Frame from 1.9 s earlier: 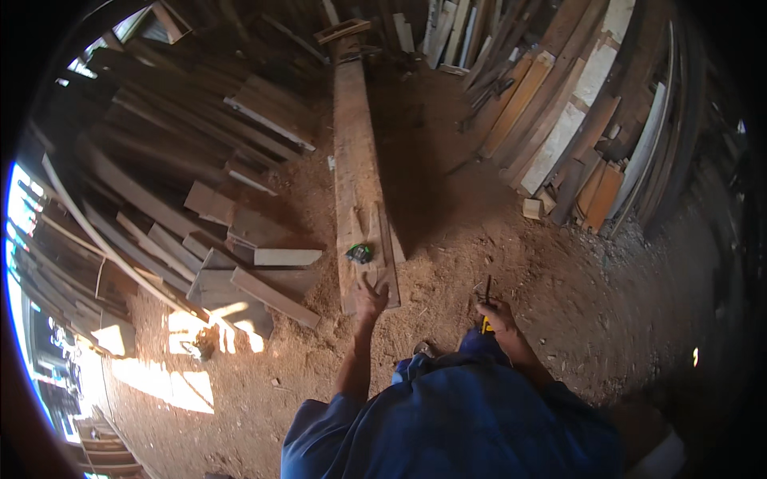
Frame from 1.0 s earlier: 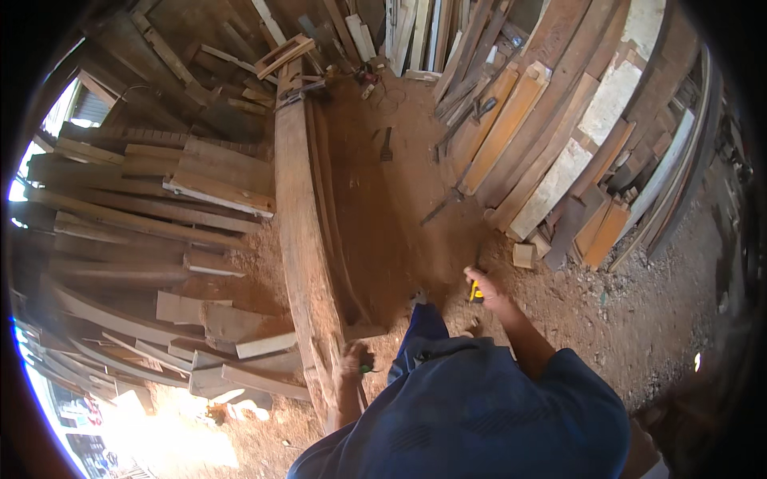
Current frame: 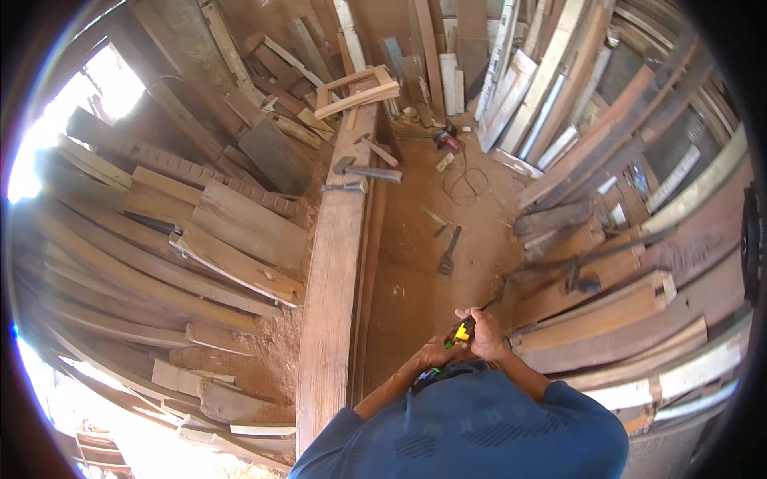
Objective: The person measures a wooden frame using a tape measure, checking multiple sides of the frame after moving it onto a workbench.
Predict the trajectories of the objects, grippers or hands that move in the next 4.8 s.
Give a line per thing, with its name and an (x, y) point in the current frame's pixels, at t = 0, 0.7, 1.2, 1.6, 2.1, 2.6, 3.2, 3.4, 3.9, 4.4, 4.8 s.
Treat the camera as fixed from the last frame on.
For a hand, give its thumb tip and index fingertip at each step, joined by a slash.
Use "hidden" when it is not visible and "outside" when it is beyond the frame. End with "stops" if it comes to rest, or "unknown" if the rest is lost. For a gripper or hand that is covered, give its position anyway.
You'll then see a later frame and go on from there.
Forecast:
green and black tape measure: (451, 344) (438, 214) (450, 152) (451, 109) (391, 120) (362, 128) stops
yellow tape measure: (464, 332) (450, 200) (453, 144) (450, 102) (416, 81) (396, 79) (393, 90) (407, 73) (400, 73) (395, 76) (402, 80)
black pen: (487, 305) (467, 163) (465, 133) (451, 96) (419, 84) (392, 75) (391, 87) (408, 75) (398, 72) (390, 77) (398, 80)
left hand: (463, 348)/(456, 331) (447, 203)/(455, 206) (457, 143)/(457, 149) (447, 103)/(448, 109) (385, 120)/(381, 124) (373, 110)/(365, 111) (378, 96)/(379, 97) (337, 103)/(340, 106) (328, 123)/(315, 129) (326, 128)/(314, 131) (325, 126)/(312, 124)
right hand: (474, 308)/(466, 313) (462, 166)/(454, 162) (462, 136)/(461, 136) (448, 97)/(446, 103) (419, 73)/(413, 82) (394, 71)/(392, 82) (392, 87)/(395, 90) (409, 78)/(408, 78) (399, 73)/(399, 73) (392, 77)/(393, 78) (400, 81)/(400, 82)

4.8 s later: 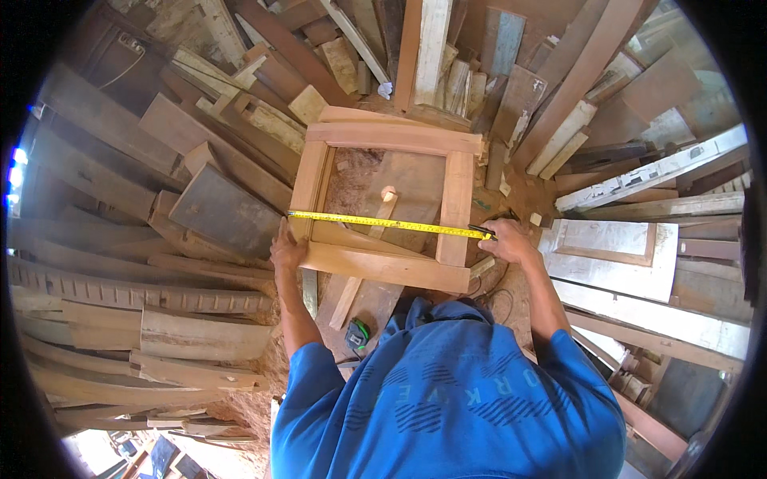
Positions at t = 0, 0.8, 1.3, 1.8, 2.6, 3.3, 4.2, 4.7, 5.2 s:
yellow tape measure: (489, 236) (487, 237) (482, 237) (485, 261) (482, 261) (485, 261) (482, 259) (484, 262) (482, 267)
left hand: (305, 240)/(283, 218) (304, 239)/(283, 217) (297, 238)/(290, 228) (282, 244)/(289, 243) (280, 246)/(291, 249) (298, 240)/(293, 248) (319, 219)/(286, 206) (322, 207)/(294, 196) (325, 196)/(301, 178)

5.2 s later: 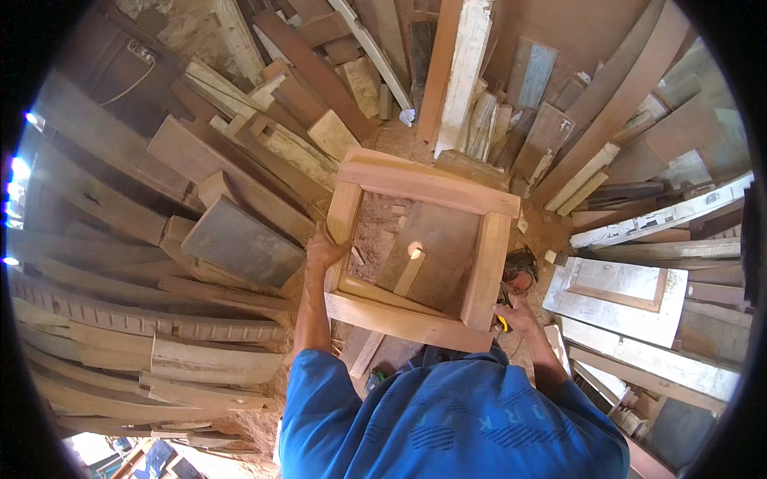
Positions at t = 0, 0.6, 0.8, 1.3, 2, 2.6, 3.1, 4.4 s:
black pen: (506, 298) (503, 304) (504, 311) (506, 307) (505, 308) (509, 309) (519, 307) hidden
left hand: (349, 243)/(324, 220) (346, 219)/(336, 219) (356, 216)/(344, 217) (368, 220)/(338, 201) (368, 217)/(361, 184) (368, 220)/(347, 186) (369, 225)/(353, 196) (462, 384)/(449, 377)
right hand: (495, 308)/(498, 296) (493, 310)/(491, 307) (493, 316)/(491, 315) (491, 315)/(491, 312) (491, 313)/(490, 311) (497, 314)/(494, 313) (507, 310)/(504, 313) (538, 334)/(543, 330)

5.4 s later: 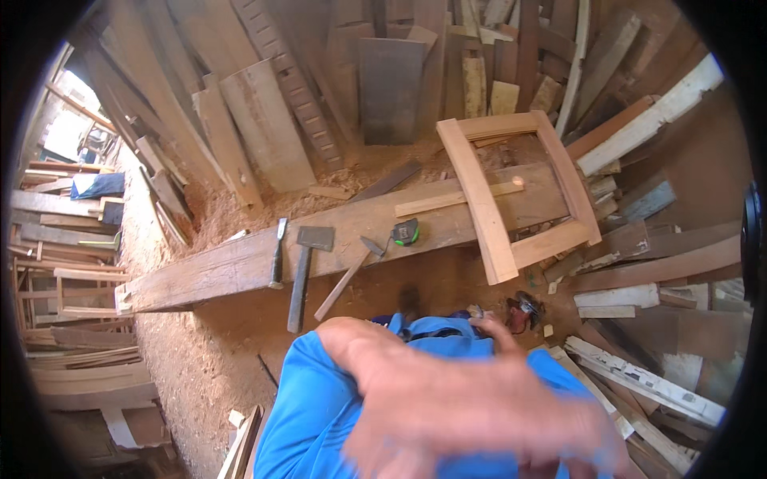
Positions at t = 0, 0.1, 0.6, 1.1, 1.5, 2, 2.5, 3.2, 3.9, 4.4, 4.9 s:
yellow tape measure: hidden hidden hidden hidden hidden hidden (531, 308) (529, 284) (528, 289) (544, 297) (543, 289)
black pen: hidden hidden hidden hidden hidden hidden (546, 287) (547, 271) (546, 274) (565, 285) (566, 277)
left hand: (406, 473)/(593, 447) outside outside (488, 415)/(508, 387) (426, 424)/(430, 390) (435, 408)/(454, 365) (476, 243)/(464, 199) (463, 145)/(449, 123) (466, 145)/(454, 126) (467, 150)/(464, 123) (476, 154)/(475, 137)
right hand: (470, 322)/(477, 327) (465, 318)/(473, 325) (485, 327)/(494, 329) (499, 337)/(504, 337) (498, 335)/(508, 338) (498, 332)/(501, 334) (534, 287)/(529, 289) (534, 265)/(544, 257) (533, 270)/(534, 267) (556, 283)/(550, 280) (556, 275)/(550, 273)

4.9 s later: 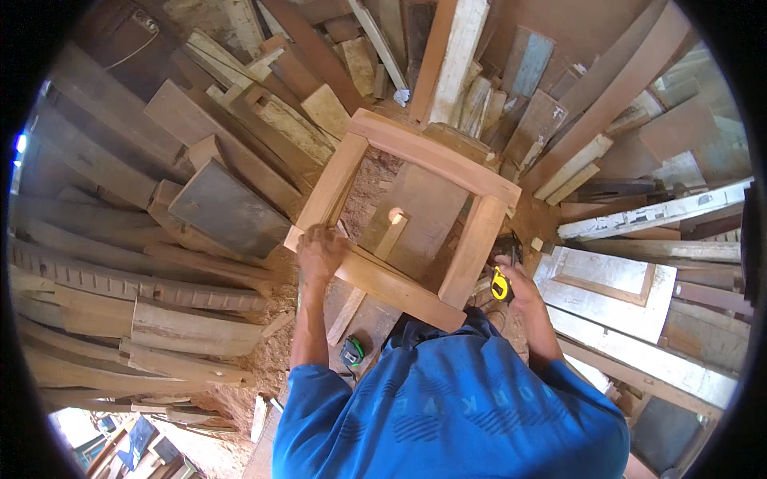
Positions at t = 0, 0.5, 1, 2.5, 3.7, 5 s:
yellow tape measure: (500, 286) (456, 285) (512, 273) (507, 264) (515, 259) (516, 232)
black pen: (513, 256) (453, 269) (505, 261) (511, 258) (518, 252) hidden
left hand: (339, 237)/(323, 220) (448, 284)/(449, 281) (293, 192)/(296, 197) (327, 228)/(298, 212) (309, 216)/(291, 202) (481, 246)/(468, 205)
right hand: (502, 268)/(496, 262) (446, 291)/(455, 257) (504, 285)/(508, 256) (498, 269)/(507, 253) (507, 260)/(515, 254) (519, 211)/(519, 207)

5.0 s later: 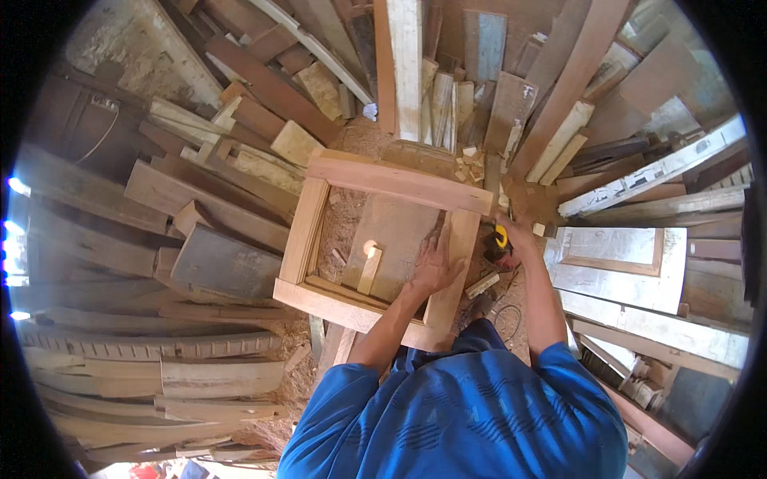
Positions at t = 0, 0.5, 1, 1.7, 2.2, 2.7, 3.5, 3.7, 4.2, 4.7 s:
yellow tape measure: (500, 237) hidden hidden hidden (502, 278) (420, 325) (437, 322) (429, 331) (475, 313) (479, 280)
black pen: hidden hidden hidden (525, 273) (494, 253) (410, 318) (432, 313) (427, 322) (477, 306) (483, 275)
left hand: (462, 262)/(440, 223) (440, 322)/(424, 288) (435, 327)/(419, 290) (453, 331)/(424, 316) (445, 338)/(432, 323) (412, 329)/(417, 322) (350, 308)/(350, 308) (330, 300)/(334, 300) (287, 283)/(277, 279) (361, 303)/(342, 283)
right hand: (497, 215)/(498, 209) (487, 318)/(489, 319) (502, 301)/(508, 297) (526, 283)/(530, 280) (488, 266)/(485, 261) (414, 341)/(408, 305) (428, 335)/(431, 314) (426, 343)/(428, 322) (471, 325)/(471, 309) (472, 288)/(477, 274)

